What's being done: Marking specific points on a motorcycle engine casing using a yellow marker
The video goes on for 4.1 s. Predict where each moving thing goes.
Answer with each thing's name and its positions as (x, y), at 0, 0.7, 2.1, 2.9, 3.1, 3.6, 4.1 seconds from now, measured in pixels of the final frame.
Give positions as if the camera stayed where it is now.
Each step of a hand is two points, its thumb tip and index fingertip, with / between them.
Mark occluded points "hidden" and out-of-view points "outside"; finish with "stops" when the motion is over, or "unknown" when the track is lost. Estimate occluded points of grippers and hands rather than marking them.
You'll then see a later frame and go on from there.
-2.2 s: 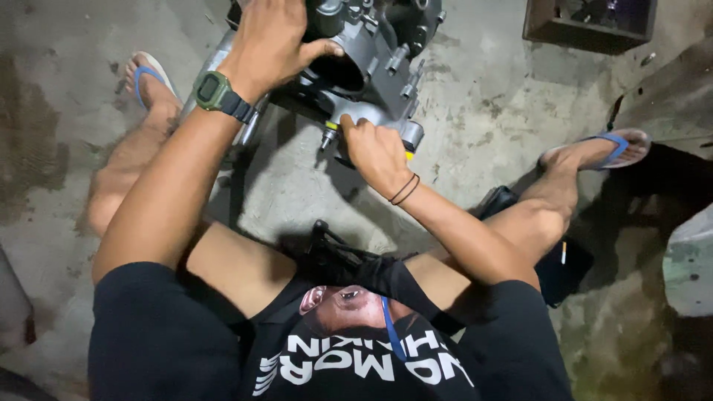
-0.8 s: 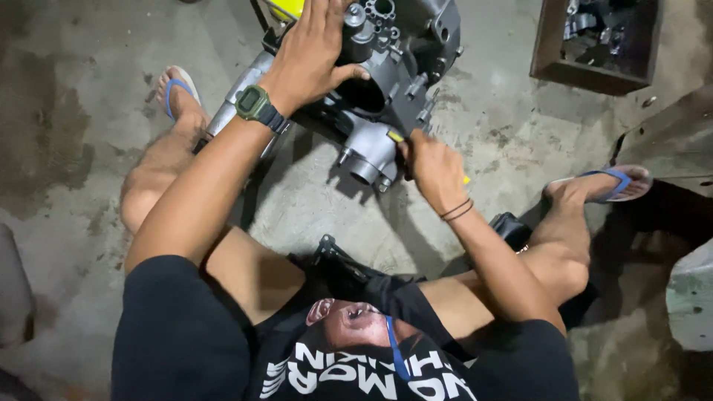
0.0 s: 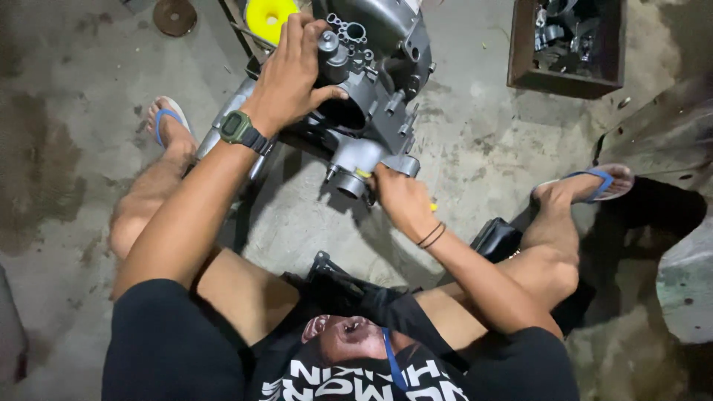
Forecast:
yellow marker-like hand tool: (367, 174) (365, 178) (363, 178) (382, 150) (368, 166) (380, 158) (365, 172)
right hand: (369, 180)/(382, 180) (369, 186)/(381, 182) (372, 190)/(376, 188) (384, 158)/(399, 158) (369, 171)/(382, 177) (382, 165)/(393, 167) (370, 179)/(381, 181)

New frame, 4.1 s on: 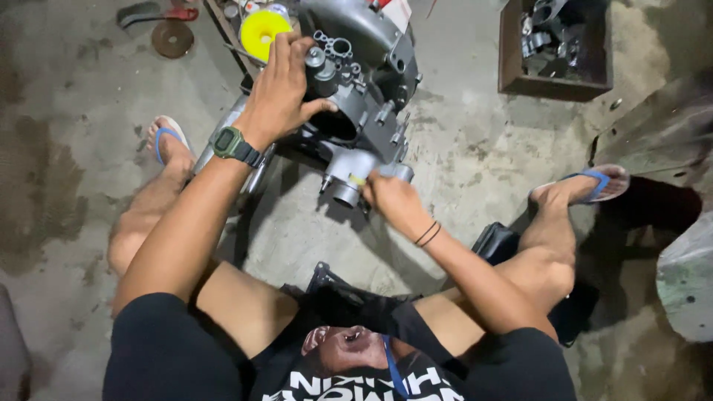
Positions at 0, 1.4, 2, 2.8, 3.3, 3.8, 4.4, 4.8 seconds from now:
yellow marker-like hand tool: (360, 182) (360, 185) (363, 184) (360, 184) (382, 164) (361, 187) (381, 165) (378, 169)
right hand: (365, 188)/(376, 190) (362, 192)/(376, 191) (371, 189)/(378, 194) (363, 190)/(375, 192) (387, 173)/(398, 174) (364, 194)/(373, 191) (385, 175)/(398, 173) (374, 176)/(387, 179)

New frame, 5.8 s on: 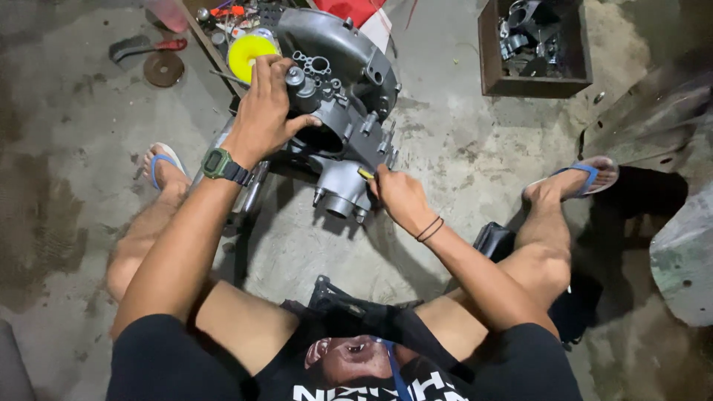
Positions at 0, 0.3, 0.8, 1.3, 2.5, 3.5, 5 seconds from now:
yellow marker-like hand tool: (368, 174) (360, 183) (348, 198) (368, 173) (361, 185) (361, 182) (352, 198)
right hand: (377, 186)/(385, 186) (355, 189)/(369, 193) (355, 202)/(366, 202) (373, 181)/(387, 179) (358, 191)/(370, 197) (362, 188)/(375, 193) (356, 205)/(368, 205)

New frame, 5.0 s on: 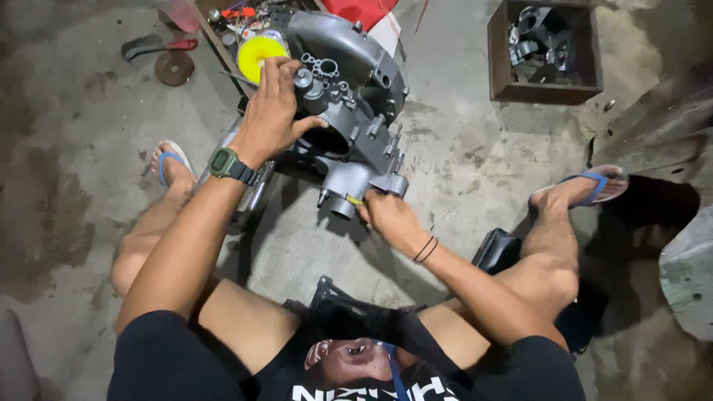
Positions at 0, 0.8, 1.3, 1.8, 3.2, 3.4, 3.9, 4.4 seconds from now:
yellow marker-like hand tool: (355, 200) (376, 188) (355, 207) (365, 182) (354, 165) (333, 192) (354, 168) (335, 191)
right hand: (360, 208)/(372, 208) (376, 199)/(393, 200) (362, 211)/(375, 213) (368, 190)/(376, 195) (354, 173)/(370, 172) (347, 189)/(354, 187) (362, 176)/(369, 174) (347, 184)/(356, 184)

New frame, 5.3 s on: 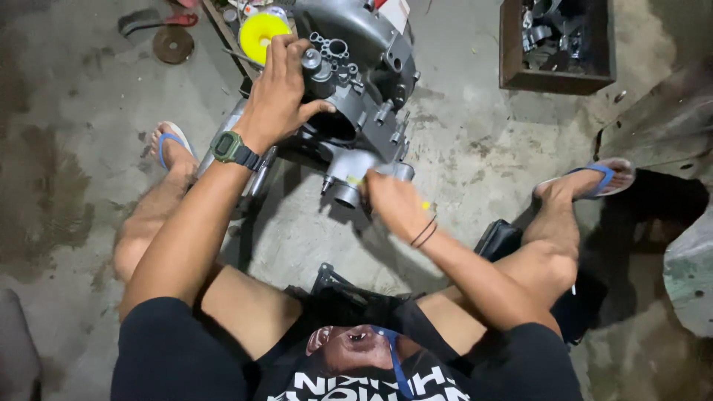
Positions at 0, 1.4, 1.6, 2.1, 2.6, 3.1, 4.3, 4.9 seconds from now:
yellow marker-like hand tool: (356, 182) (355, 185) (377, 159) (355, 188) (376, 159) (356, 185) (352, 189) (375, 167)
right hand: (367, 181)/(377, 184) (364, 186)/(377, 187) (376, 171)/(392, 170) (361, 190)/(375, 189) (374, 170)/(391, 170) (364, 185)/(378, 188) (357, 193)/(374, 187) (373, 174)/(391, 174)

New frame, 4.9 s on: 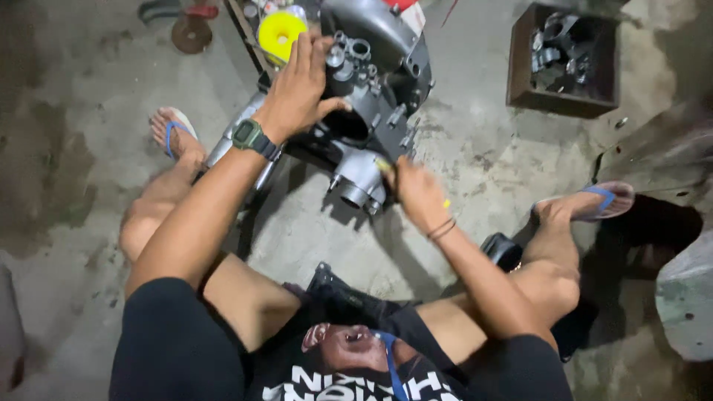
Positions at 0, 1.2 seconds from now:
left hand: (349, 104)/(332, 38) outside

